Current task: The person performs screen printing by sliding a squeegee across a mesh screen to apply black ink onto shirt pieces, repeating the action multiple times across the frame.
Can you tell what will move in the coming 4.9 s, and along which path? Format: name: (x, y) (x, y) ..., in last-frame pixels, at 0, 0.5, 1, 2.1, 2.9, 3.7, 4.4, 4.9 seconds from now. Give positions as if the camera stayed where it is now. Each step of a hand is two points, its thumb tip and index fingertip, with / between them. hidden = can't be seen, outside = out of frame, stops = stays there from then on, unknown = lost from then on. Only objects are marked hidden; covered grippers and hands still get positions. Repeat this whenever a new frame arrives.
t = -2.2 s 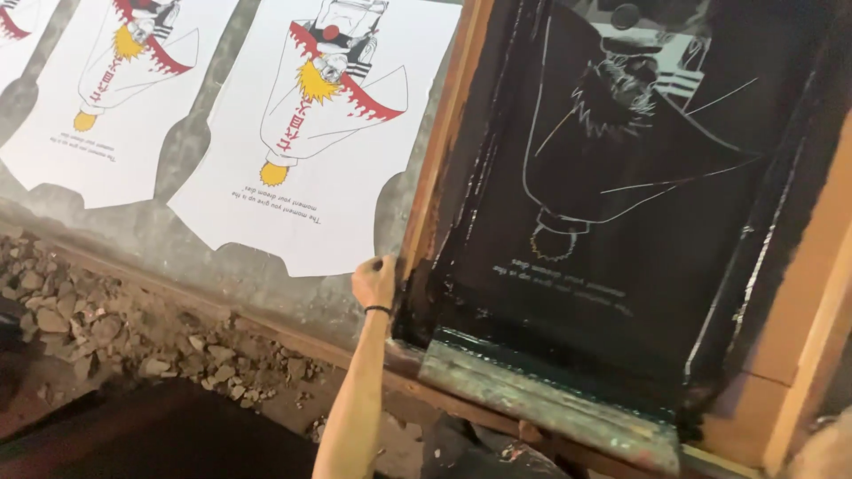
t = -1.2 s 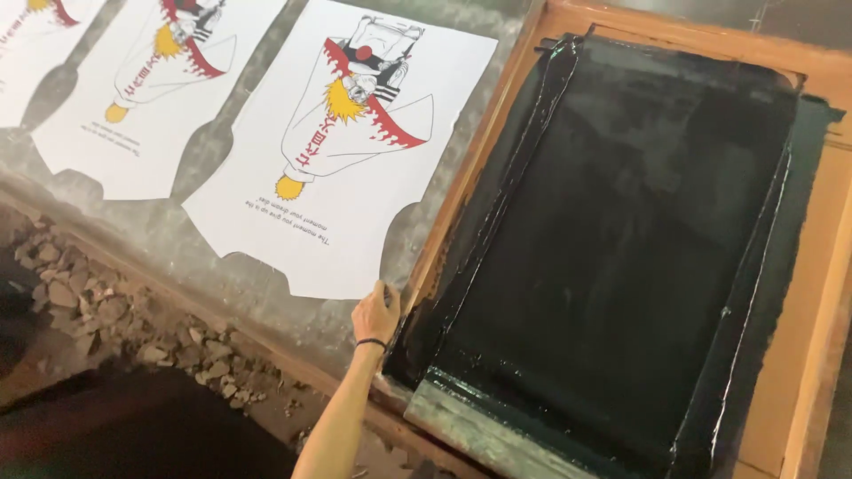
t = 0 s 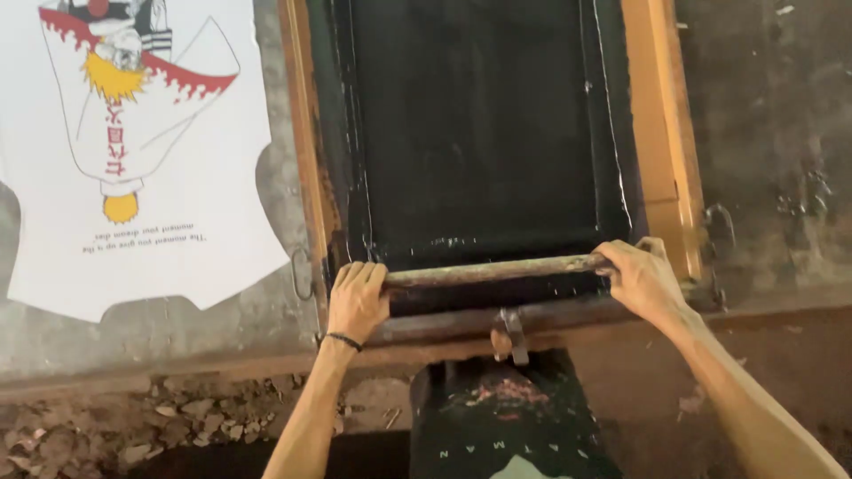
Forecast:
wooden screen printing frame with black mesh: (479, 73) (479, 73) (479, 73) (479, 73) (479, 73) (464, 99) (469, 126) (444, 105)
paint-stained wooden squeegee: (495, 271) outside outside (461, 85) (499, 341) (484, 366) stops
left hand: (390, 287)/(384, 276) (375, 31)/(361, 21) outside (375, 101)/(359, 91) (384, 364)/(376, 343) (280, 314)/(266, 320) (267, 286)/(264, 296) (264, 288)/(266, 294)
right hand: (610, 269)/(601, 258) (575, 15)/(572, 2) outside (567, 84)/(554, 65) (627, 353)/(607, 339) (659, 282)/(684, 272) (710, 260)/(717, 269) (750, 214)/(736, 236)

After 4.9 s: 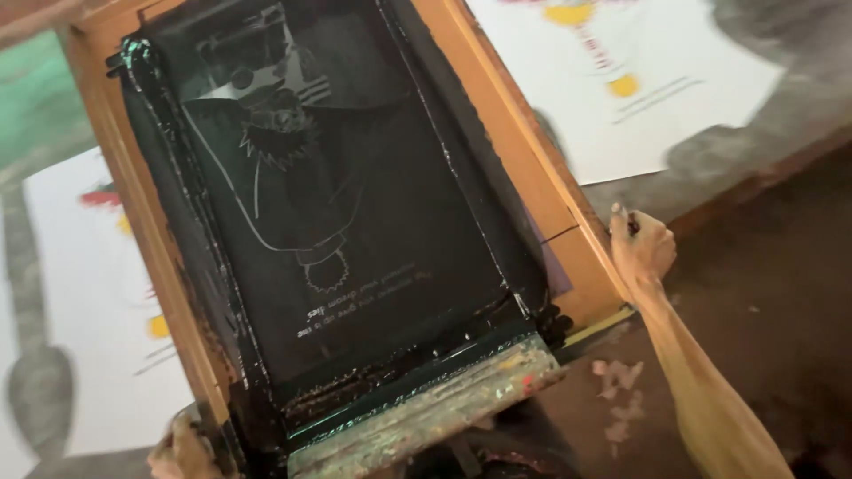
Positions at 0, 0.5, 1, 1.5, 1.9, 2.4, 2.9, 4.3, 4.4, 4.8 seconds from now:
wooden screen printing frame with black mesh: (333, 173) (346, 178) (335, 203) (354, 190) (343, 188) (304, 168) (339, 117) stops
paint-stained wooden squeegee: (429, 415) (429, 415) (429, 415) (429, 415) (429, 415) (429, 415) (410, 399) outside (205, 55) (292, 255)
left hand: (184, 416)/(190, 420) (167, 412)/(179, 420) (184, 412)/(195, 414) (187, 410)/(194, 414) (193, 420)/(202, 430) (152, 441)/(151, 444) outside (34, 68)/(14, 63) (65, 135)/(42, 131) (171, 385)/(150, 390)
right hand: (617, 207)/(618, 228) (614, 223)/(613, 243) (631, 223)/(630, 240) (653, 230)/(652, 248) (656, 252)/(656, 267) (616, 236)/(630, 251) (502, 390)/(473, 366) unknown

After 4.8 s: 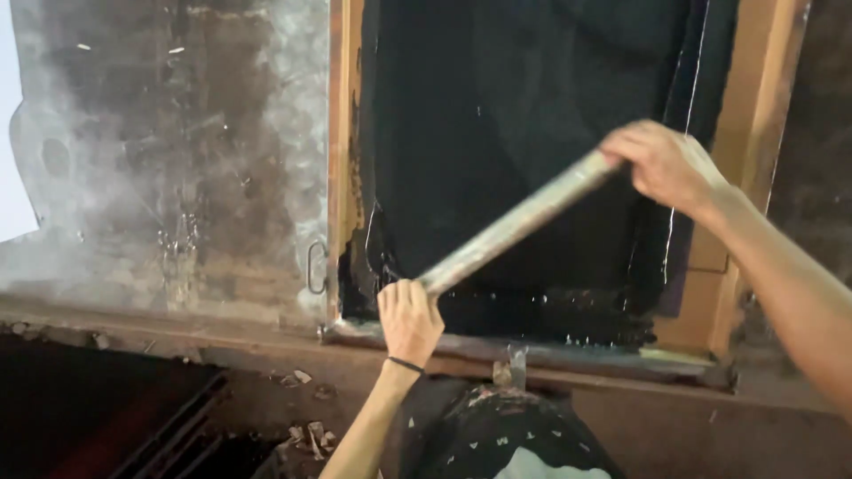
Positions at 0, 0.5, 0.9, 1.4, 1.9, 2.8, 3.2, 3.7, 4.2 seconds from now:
paint-stained wooden squeegee: (519, 222) (573, 297) (568, 295) (559, 253) outside outside outside (558, 263) (563, 3)
left hand: (429, 290)/(418, 287) (456, 310)/(451, 300) (441, 308)/(438, 296) (443, 250)/(437, 241) outside outside outside (424, 260)/(416, 220) (425, 0)/outside
right hand: (641, 161)/(607, 150) (722, 321)/(714, 301) (716, 323)/(708, 305) (700, 262)/(687, 236) outside outside outside (732, 296)/(726, 253) (733, 9)/outside

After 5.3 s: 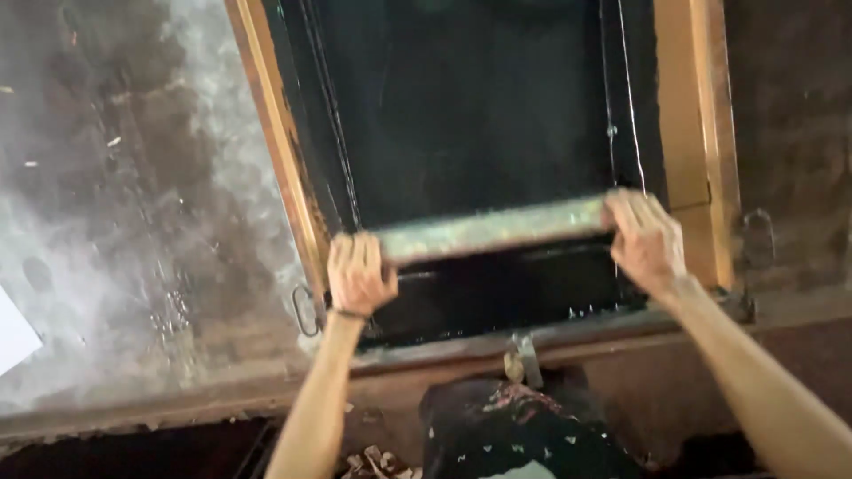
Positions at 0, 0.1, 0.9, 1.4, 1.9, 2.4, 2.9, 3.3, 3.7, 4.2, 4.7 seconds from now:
wooden screen printing frame with black mesh: (479, 87) (479, 87) (479, 87) (479, 70) (471, 48) (454, 53) (472, 44) (470, 93) (488, 144) (482, 135) (474, 149)
paint-stained wooden squeegee: (495, 230) (507, 286) (511, 341) (515, 325) stops
left hand: (390, 264)/(374, 241) (402, 313)/(384, 285) (418, 371)/(392, 352) (308, 269)/(306, 280) (293, 266)/(288, 281) (280, 230)/(281, 239) (289, 241)/(293, 250) (257, 196)/(249, 203) (284, 259)/(290, 267) (265, 298)/(268, 305) (269, 350)/(270, 357)
right hand: (626, 230)/(613, 202) (638, 277)/(620, 252) (627, 363)/(624, 323) (755, 181)/(770, 184) (808, 139)/(800, 165) (820, 159)/(799, 194) (815, 148)/(806, 181) (805, 151)/(797, 182) (777, 190)/(783, 203) (774, 217)/(778, 223) (775, 264)/(785, 269)

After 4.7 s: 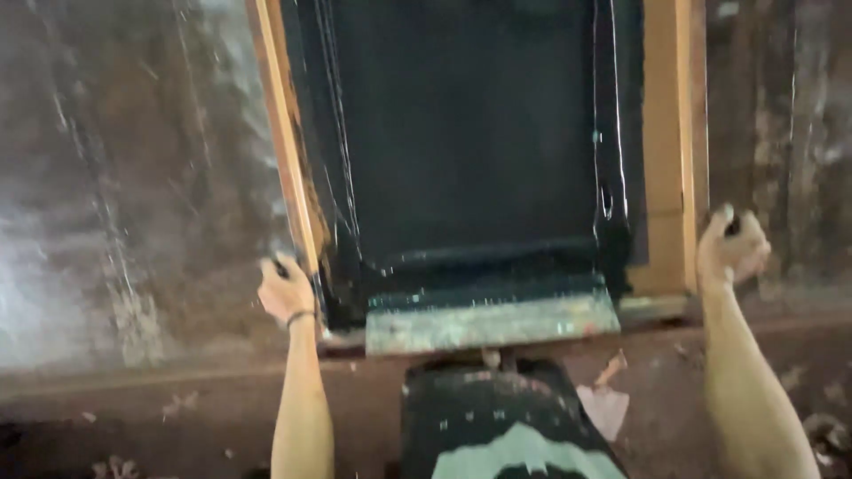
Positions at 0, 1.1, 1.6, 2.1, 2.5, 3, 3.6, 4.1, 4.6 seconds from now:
wooden screen printing frame with black mesh: (479, 93) (469, 23) stops
paint-stained wooden squeegee: (493, 323) (482, 224) outside outside outside outside (476, 187) outside outside
left hand: (283, 256)/(283, 263) (380, 247)/(367, 236) (344, 3)/outside outside outside outside (382, 195)/(367, 173) outside outside
right hand: (726, 216)/(733, 222) (605, 215)/(588, 200) outside outside outside outside (593, 187)/(581, 163) outside outside

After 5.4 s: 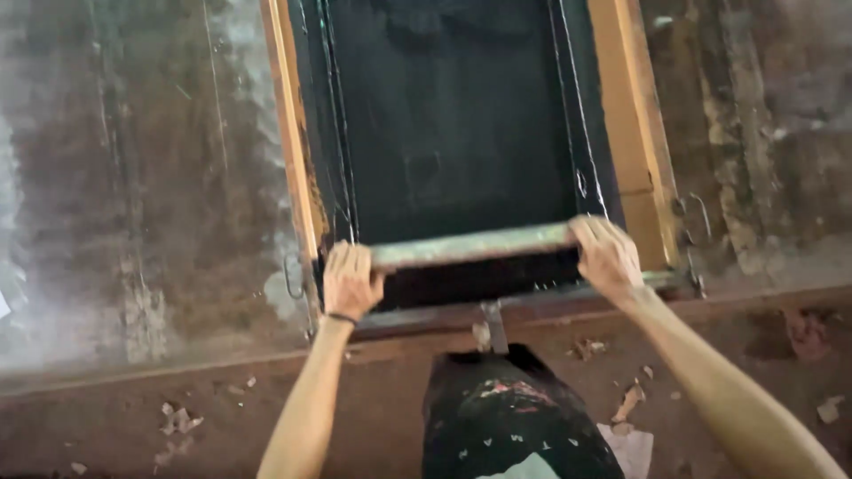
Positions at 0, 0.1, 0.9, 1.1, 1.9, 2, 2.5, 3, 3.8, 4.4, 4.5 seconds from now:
wooden screen printing frame with black mesh: (466, 93) (466, 93) (463, 89) (487, 92) (455, 42) (463, 47) (477, 82) (504, 101) (488, 65) (506, 75) (506, 75)
paint-stained wooden squeegee: (474, 246) (470, 238) (504, 296) (504, 296) (504, 296) (504, 296) (504, 296) (504, 296) (504, 296) (510, 273) (503, 264)
left hand: (382, 270)/(368, 252) (381, 266)/(365, 254) (306, 254)/(294, 263) (314, 242)/(309, 251) (295, 234)/(294, 237) (292, 228)/(294, 233) (293, 194)/(292, 207) (299, 205)/(303, 213) (301, 257)/(303, 268) (423, 296)/(410, 274) (415, 283)/(406, 266)
right hand: (587, 246)/(573, 231) (588, 239)/(574, 226) (692, 209)/(718, 199) (714, 196)/(724, 212) (774, 124)/(768, 150) (778, 127)/(771, 152) (776, 156)/(770, 182) (748, 164)/(746, 185) (744, 200)/(737, 216) (637, 270)/(619, 245) (639, 257)/(616, 231)

